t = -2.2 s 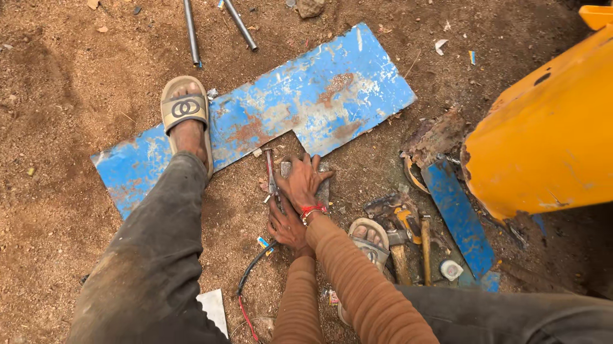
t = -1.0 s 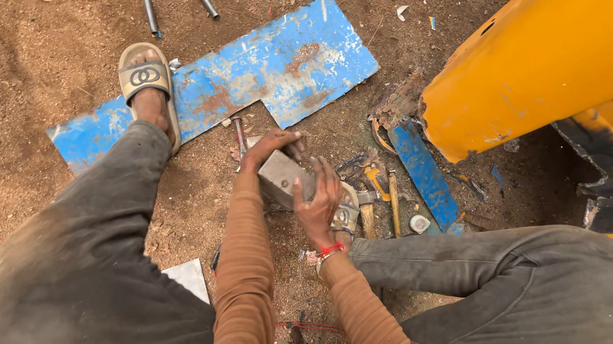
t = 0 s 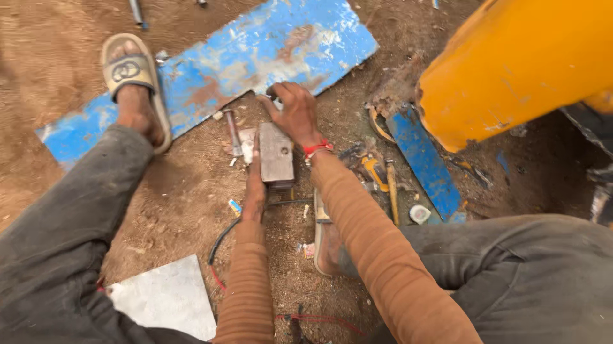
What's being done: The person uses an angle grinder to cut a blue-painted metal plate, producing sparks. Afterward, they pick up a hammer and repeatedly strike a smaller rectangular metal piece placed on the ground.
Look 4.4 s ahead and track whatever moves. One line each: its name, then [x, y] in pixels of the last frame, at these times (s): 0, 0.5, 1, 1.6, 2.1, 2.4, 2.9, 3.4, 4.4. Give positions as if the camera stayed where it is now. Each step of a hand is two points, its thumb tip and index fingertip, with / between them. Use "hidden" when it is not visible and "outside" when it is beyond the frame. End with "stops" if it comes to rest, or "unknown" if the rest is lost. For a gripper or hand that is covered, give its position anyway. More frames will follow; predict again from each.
grey steel block: [276, 155] [266, 153] [264, 149] [262, 150] [267, 149] [283, 189] stops
small rectangular metal strip, blue on one side and silver on the other: [424, 162] [414, 163] [408, 156] [414, 153] [360, 92] [327, 93] [270, 138] [278, 101] [290, 115]
left hand: [242, 151]/[248, 144] [273, 125]/[250, 107] [279, 122]/[258, 108] [277, 120]/[257, 111] [250, 105]/[226, 86] [224, 88]/[241, 70] [262, 119]/[249, 111] [273, 93]/[255, 94] [291, 101]/[268, 99]
right hand: [257, 105]/[268, 99] [375, 131]/[390, 126] [376, 154]/[396, 129] [400, 151]/[400, 141] [374, 122]/[372, 99] [352, 76]/[353, 62] [355, 90]/[359, 59] [502, 221]/[492, 215] [316, 189]/[318, 183]

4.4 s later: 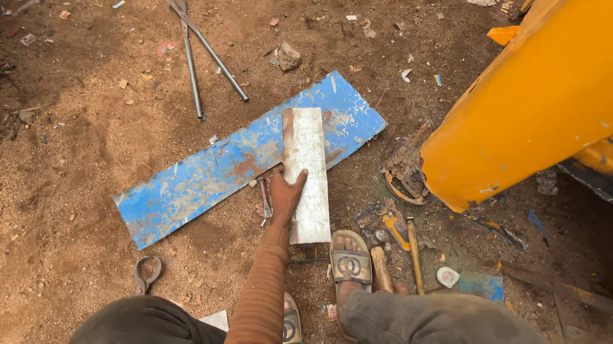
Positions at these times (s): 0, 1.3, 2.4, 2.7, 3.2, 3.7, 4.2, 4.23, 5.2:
small rectangular metal strip, blue on one side and silver on the other: [306, 176] [309, 160] [305, 153] [304, 150] [307, 153] [307, 152] [307, 156] [307, 157] [307, 175]
heavy hammer with thick wooden handle: [382, 269] outside [333, 240] [333, 239] [346, 248] [354, 246] [408, 259] [430, 270] [358, 225]
left hand: [306, 163]/[287, 162] [302, 149]/[287, 154] [300, 147]/[286, 154] [298, 147]/[284, 154] [299, 144]/[289, 160] [300, 144]/[288, 158] [295, 152]/[286, 160] [295, 151]/[286, 159] [296, 169]/[284, 172]
right hand: [328, 238]/[329, 233] outside [330, 257]/[340, 245] [332, 258]/[339, 249] [338, 260]/[346, 249] [342, 256]/[346, 253] [376, 272]/[381, 255] [386, 280]/[391, 257] [347, 236]/[350, 235]

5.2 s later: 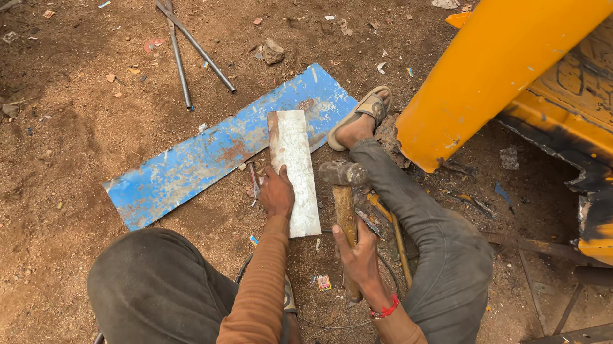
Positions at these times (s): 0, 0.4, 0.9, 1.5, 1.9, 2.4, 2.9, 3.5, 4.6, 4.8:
small rectangular metal strip, blue on one side and silver on the other: [294, 173] [293, 174] [289, 174] [291, 178] [292, 179] [291, 188] [292, 188] [294, 189] [293, 190] [292, 193]
heavy hammer with thick wooden handle: [347, 220] [457, 249] [354, 211] [338, 238] [338, 237] [336, 233] [336, 233] [336, 235] [354, 201] [400, 183]
left hand: [283, 168]/[270, 172] [278, 170]/[272, 175] [278, 169]/[262, 163] [269, 142]/[260, 147] [275, 137]/[269, 150] [269, 145]/[263, 151] [258, 129]/[265, 147] [269, 128]/[270, 123] [278, 168]/[268, 172] [277, 168]/[267, 172]
right hand: [334, 228]/[338, 227] [402, 251]/[401, 218] [342, 211]/[344, 221] [331, 230]/[333, 240] [331, 227]/[334, 237] [328, 225]/[332, 237] [329, 226]/[334, 235] [329, 227]/[333, 236] [346, 201]/[346, 204] [381, 195]/[377, 187]

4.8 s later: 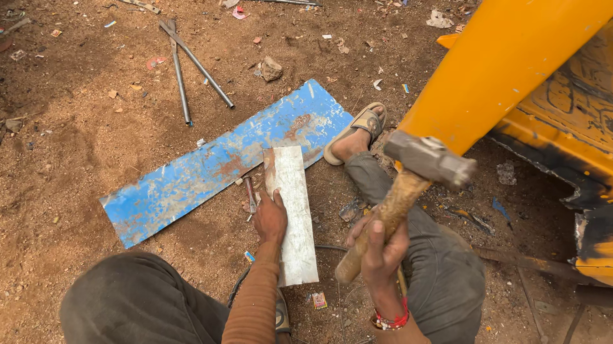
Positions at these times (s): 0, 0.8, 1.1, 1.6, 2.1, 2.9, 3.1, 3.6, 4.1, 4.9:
small rectangular metal strip, blue on one side and silver on the other: [291, 216] [289, 214] [289, 211] [290, 214] [284, 218] [291, 273] [291, 268] [287, 265] [290, 265] [291, 260]
heavy hammer with thick wooden handle: [395, 208] [394, 217] [336, 233] [351, 239] [340, 266] stops
left hand: [276, 192]/[266, 195] [271, 190]/[260, 184] [271, 189]/[260, 185] [272, 188]/[261, 188] [281, 231]/[258, 238] [258, 190]/[246, 187] [268, 175]/[261, 174] [276, 177]/[269, 179] [279, 178]/[272, 173] [289, 198]/[271, 176]
right hand: [373, 224]/[371, 214] [372, 239]/[368, 225] [331, 243]/[337, 236] [342, 243]/[343, 249] [330, 247]/[337, 243] [302, 272]/[305, 269] [302, 271]/[304, 271] [299, 270]/[300, 272] [303, 269]/[303, 272] [307, 266]/[309, 267]

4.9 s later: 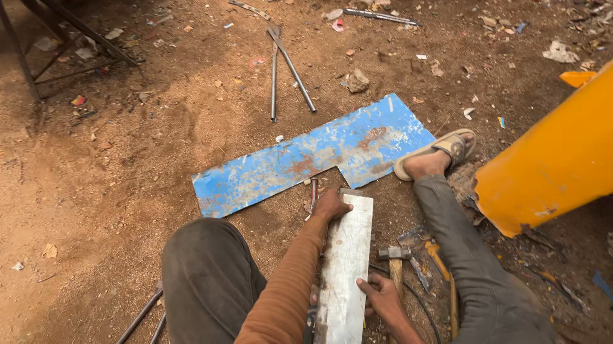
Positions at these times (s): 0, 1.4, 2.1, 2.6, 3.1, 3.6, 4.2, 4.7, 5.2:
small rectangular metal strip, blue on one side and silver on the other: [346, 270] [344, 276] [346, 277] [349, 274] [345, 269] [338, 266] [343, 262] [342, 261] [345, 257]
heavy hammer with thick wooden handle: [396, 282] [396, 286] [401, 278] [545, 229] [446, 263] [419, 273] stops
left hand: [353, 208]/[338, 184] [353, 213]/[330, 185] [349, 205]/[328, 181] [350, 204]/[329, 187] [347, 205]/[331, 187] [340, 203]/[330, 187] [312, 163]/[316, 174] [317, 176]/[325, 175] [347, 162]/[344, 171]
right hand: [362, 280]/[363, 283] [386, 275]/[387, 278] [389, 268]/[393, 266] [499, 258]/[492, 225] [439, 262]/[435, 267] [367, 259]/[371, 266] [354, 263]/[354, 259] [354, 260]/[355, 256] [356, 255]/[358, 253]

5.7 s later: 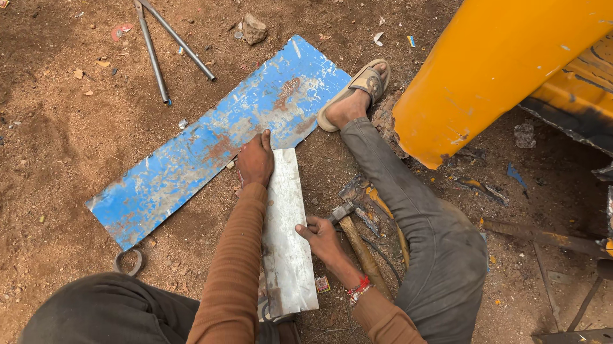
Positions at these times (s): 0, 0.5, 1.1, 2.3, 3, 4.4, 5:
small rectangular metal strip, blue on one side and silver on the other: [285, 232] [270, 207] [262, 176] [268, 165] stops
heavy hammer with thick wooden handle: [361, 248] [361, 248] [361, 248] hidden hidden [333, 294] [286, 283]
left hand: [266, 131]/[264, 140] [236, 186]/[229, 177] [249, 207]/[247, 215] [254, 190]/[249, 195] [256, 172]/[247, 181] stops
right hand: [295, 229]/[295, 226] [281, 200]/[292, 197] [273, 168]/[280, 167] [279, 160]/[282, 160] [281, 157]/[284, 156] [328, 255]/[335, 252] [313, 256]/[329, 240]

